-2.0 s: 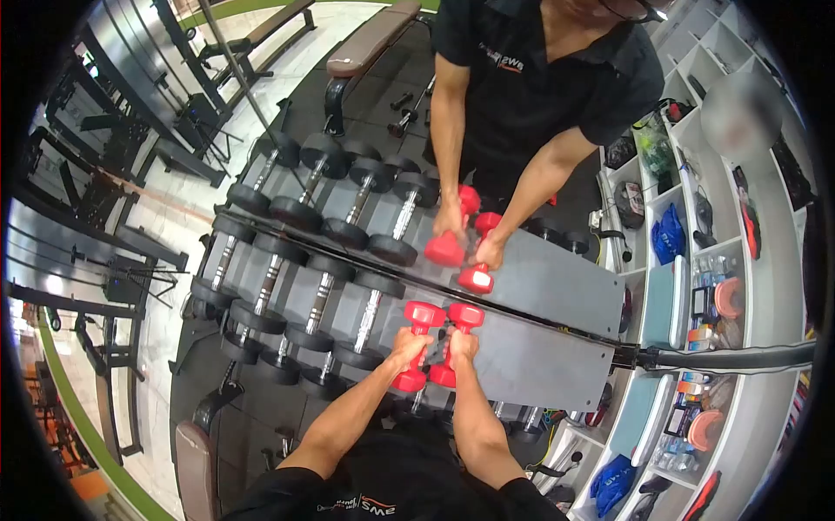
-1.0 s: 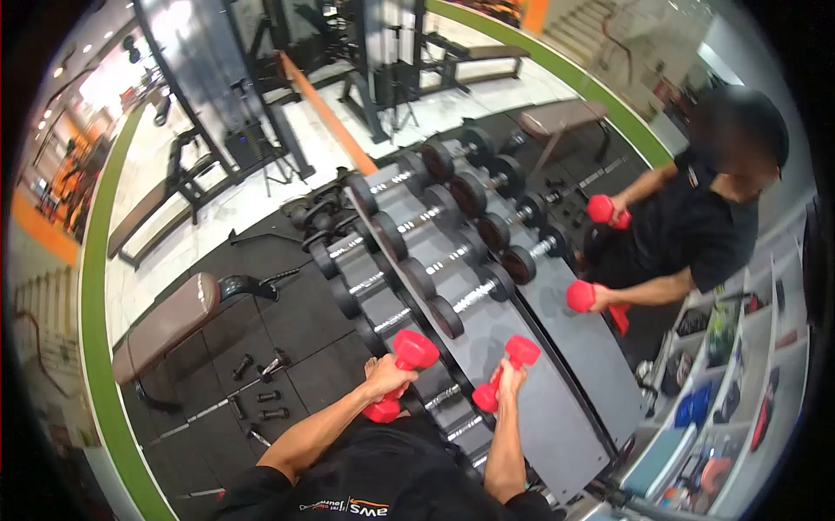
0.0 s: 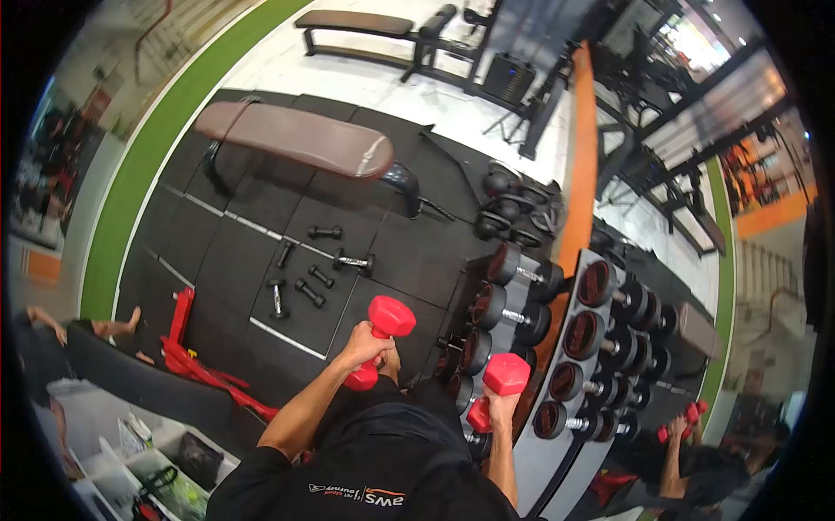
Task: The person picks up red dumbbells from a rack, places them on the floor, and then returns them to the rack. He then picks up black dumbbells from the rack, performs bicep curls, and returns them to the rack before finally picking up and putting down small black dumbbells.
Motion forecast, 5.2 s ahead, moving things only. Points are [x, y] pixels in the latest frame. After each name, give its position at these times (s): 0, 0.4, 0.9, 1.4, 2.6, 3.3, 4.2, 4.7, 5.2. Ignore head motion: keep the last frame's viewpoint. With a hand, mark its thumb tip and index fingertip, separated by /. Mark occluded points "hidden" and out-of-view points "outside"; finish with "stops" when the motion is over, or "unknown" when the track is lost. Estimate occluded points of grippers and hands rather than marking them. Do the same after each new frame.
red dumbbell: [376, 343] [332, 325] [316, 342] [296, 357] [316, 330] stops
red dumbbell: [496, 393] [476, 312] [422, 257] [371, 277] [362, 293] [363, 296] [347, 292] stops
left hand: [390, 343]/[387, 342] [341, 313]/[340, 314] [312, 323]/[309, 323] [285, 340]/[285, 344] [310, 321]/[309, 323] [314, 323]/[315, 325] [313, 319]/[309, 327] [314, 289]/[307, 294] [280, 325]/[286, 328]
right hand: [483, 386]/[495, 376] [449, 308]/[455, 301] [393, 260]/[397, 254] [332, 285]/[334, 277] [343, 299]/[341, 295] [342, 299]/[343, 296] [337, 295]/[328, 288] [330, 291]/[331, 288] [308, 298]/[309, 297]

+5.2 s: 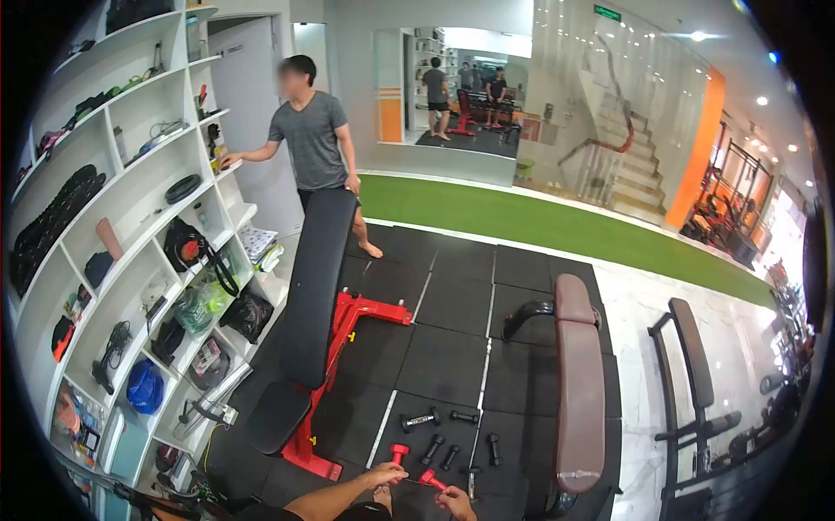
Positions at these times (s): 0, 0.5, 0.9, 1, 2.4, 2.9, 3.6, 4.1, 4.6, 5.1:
left hand: [408, 474]/[404, 472] [414, 475]/[421, 473] [404, 504]/[407, 502] outside unknown
right hand: [439, 495]/[440, 497] outside outside outside unknown

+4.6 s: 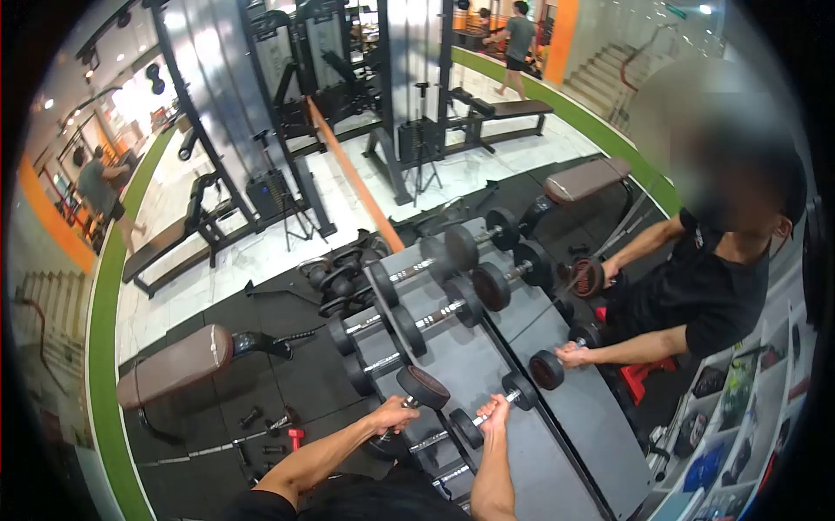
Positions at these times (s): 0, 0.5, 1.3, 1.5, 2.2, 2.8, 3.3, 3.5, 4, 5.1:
medium black dumbbell with chrome handle: [403, 412] [316, 442] outside outside outside [235, 518] outside outside [184, 501] [218, 488]
medium black dumbbell with chrome handle: [494, 409] [460, 435] [288, 454] [272, 458] [242, 454] [243, 413] [223, 421] [216, 422] [213, 417] [221, 442]
left hand: [419, 414]/[411, 417] [329, 439]/[316, 447] outside outside outside [233, 509]/[236, 514] outside outside [185, 494]/[187, 495] [220, 482]/[224, 486]
right hand: [493, 394]/[498, 406] [448, 430]/[453, 432] [277, 460]/[276, 450] [269, 467]/[271, 459] [243, 460]/[244, 456] [247, 423]/[244, 420] [226, 427]/[225, 423] [218, 428]/[218, 422] [214, 425]/[214, 420] [222, 448]/[222, 443]

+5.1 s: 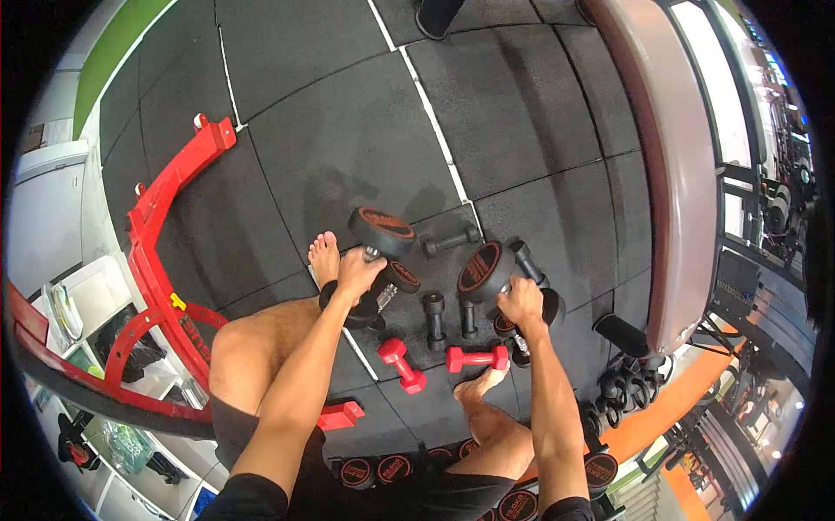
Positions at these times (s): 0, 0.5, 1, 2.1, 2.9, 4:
medium black dumbbell with chrome handle: [364, 267] [386, 211] [391, 207] [395, 211] [473, 284] hidden
medium black dumbbell with chrome handle: [511, 289] [509, 215] [505, 193] [510, 193] [510, 193] hidden
left hand: [383, 259]/[375, 270] [399, 204]/[394, 206] [394, 208]/[388, 210] [400, 207]/[387, 208] [455, 393]/[425, 331] outside
right hand: [499, 296]/[508, 287] [500, 217]/[506, 209] [499, 194]/[502, 191] [512, 230]/[523, 202] [525, 472]/[559, 447] outside

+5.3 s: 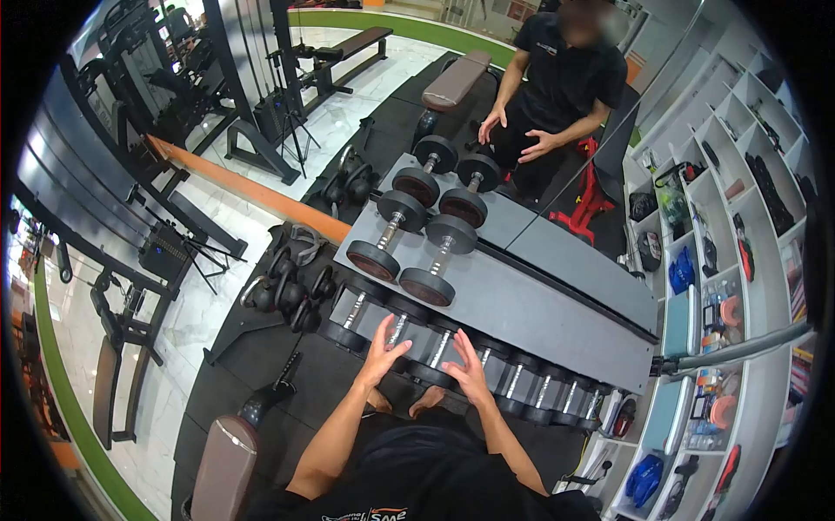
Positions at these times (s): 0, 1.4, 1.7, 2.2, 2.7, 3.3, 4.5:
left hand: [409, 345]/[392, 316] [397, 253]/[388, 219] [396, 257]/[393, 229] [398, 255]/[394, 229] [399, 254]/[392, 224] [408, 219]/[402, 229] [411, 228]/[401, 231]
right hand: [444, 366]/[461, 331] [420, 252]/[454, 244] [419, 242]/[455, 249] [438, 239]/[436, 247] stops

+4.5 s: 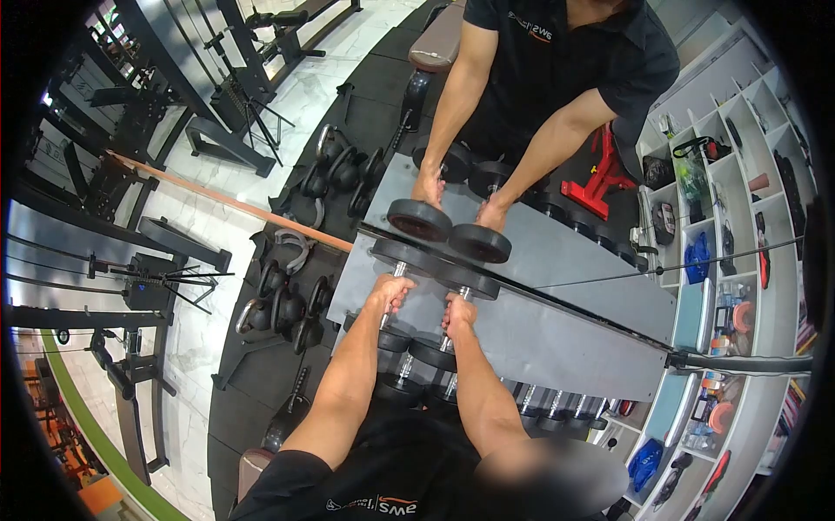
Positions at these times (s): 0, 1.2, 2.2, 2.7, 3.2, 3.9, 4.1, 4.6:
large black dumbbell with chrome handle: [394, 293] [394, 294] [393, 294] [391, 295] [366, 340] [343, 438] [350, 467] [370, 516]
large black dumbbell with chrome handle: [454, 317] [453, 319] [455, 318] [451, 320] [453, 319] [456, 317] [455, 316] [426, 356]
left hand: [416, 285]/[404, 290] [411, 286]/[404, 289] [411, 286]/[403, 290] [410, 290]/[400, 291] [383, 328]/[374, 333] [349, 419]/[344, 432] [351, 450]/[350, 463] [364, 503]/[368, 513]
right hand: [447, 295]/[450, 304] [447, 294]/[451, 304] [447, 291]/[451, 305] [448, 298]/[447, 306] [449, 298]/[450, 304] [446, 298]/[451, 304] [445, 301]/[453, 307] [407, 349]/[418, 350]

